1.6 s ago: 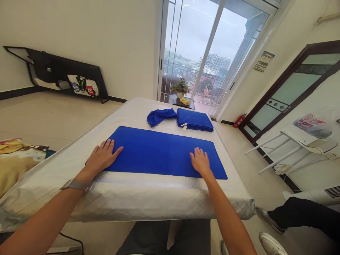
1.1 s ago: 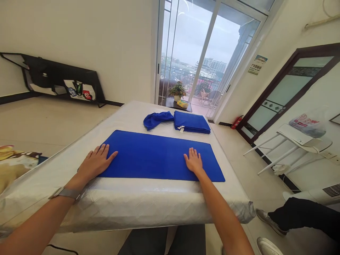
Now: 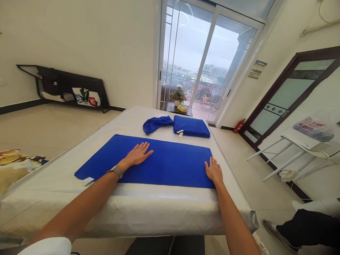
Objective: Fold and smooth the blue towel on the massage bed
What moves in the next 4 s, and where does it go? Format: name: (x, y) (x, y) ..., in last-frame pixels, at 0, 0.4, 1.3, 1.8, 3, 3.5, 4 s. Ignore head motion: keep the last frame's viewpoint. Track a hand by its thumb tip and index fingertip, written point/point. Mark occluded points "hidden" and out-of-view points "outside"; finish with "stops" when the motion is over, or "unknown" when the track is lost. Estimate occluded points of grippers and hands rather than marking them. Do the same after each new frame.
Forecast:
left hand: (152, 152)/(148, 144) (124, 142)/(120, 137) (125, 143)/(121, 137) (123, 144)/(121, 138) (127, 140)/(125, 135) stops

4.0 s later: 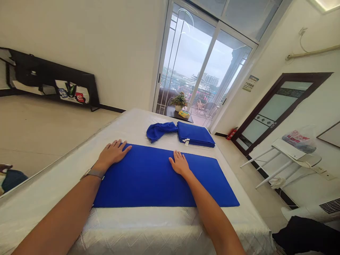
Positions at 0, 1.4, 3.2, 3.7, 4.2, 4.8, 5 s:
left hand: (129, 147)/(126, 141) (176, 162)/(172, 153) (127, 150)/(124, 142) (168, 156)/(167, 150) (155, 152)/(150, 145) (135, 147)/(131, 141) (134, 147)/(129, 141)
right hand: (169, 157)/(173, 151) (212, 163)/(215, 159) (210, 162)/(213, 159) unknown

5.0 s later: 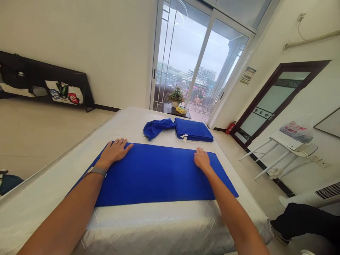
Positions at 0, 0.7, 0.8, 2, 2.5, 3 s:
right hand: (196, 153)/(197, 148) (210, 157)/(213, 153) unknown

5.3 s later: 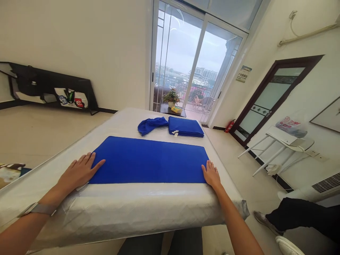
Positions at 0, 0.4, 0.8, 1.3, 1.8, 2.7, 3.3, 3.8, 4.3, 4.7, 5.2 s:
left hand: (93, 167)/(102, 160) (121, 156)/(115, 148) (160, 170)/(160, 159) (98, 172)/(99, 162) (102, 172)/(101, 161) unknown
right hand: (202, 165)/(207, 161) (204, 166)/(209, 161) (204, 166)/(209, 161) (204, 166)/(209, 161) (169, 162)/(174, 155) (202, 169)/(207, 163) (202, 169)/(207, 163) (203, 170)/(208, 163) (156, 158)/(163, 151) (195, 161)/(200, 156) (200, 161)/(205, 156)

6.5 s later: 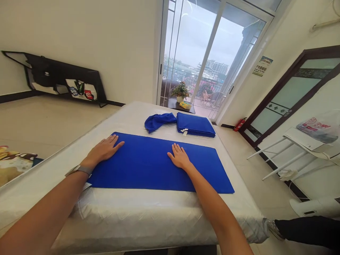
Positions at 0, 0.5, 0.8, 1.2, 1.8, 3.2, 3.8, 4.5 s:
right hand: (168, 153)/(172, 145) (206, 151)/(211, 148) (207, 152)/(211, 148) (207, 152)/(211, 148) (195, 149)/(198, 145) (214, 152)/(215, 148) stops

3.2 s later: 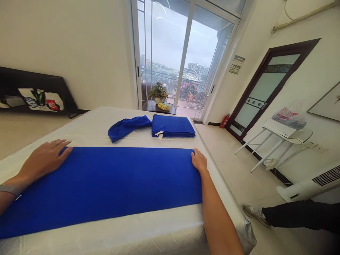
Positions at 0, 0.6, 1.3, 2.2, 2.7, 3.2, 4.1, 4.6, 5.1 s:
blue towel with white tag: (127, 181) (127, 181) (127, 181) (127, 181) (150, 178) (139, 177) (133, 180) (124, 167) (143, 241)
left hand: (72, 148)/(73, 139) (208, 206)/(205, 200) (200, 191)/(199, 191) (213, 188)/(211, 190) (235, 185)/(236, 184) (64, 200)/(69, 201) (35, 211)/(46, 205) outside unknown
right hand: (193, 153)/(195, 149) (194, 152)/(192, 149) (194, 150)/(194, 149) (198, 147)/(199, 146) (215, 146)/(214, 145) (130, 130)/(128, 129) (105, 142)/(103, 141) (170, 128)/(170, 124) (258, 147)/(248, 140)

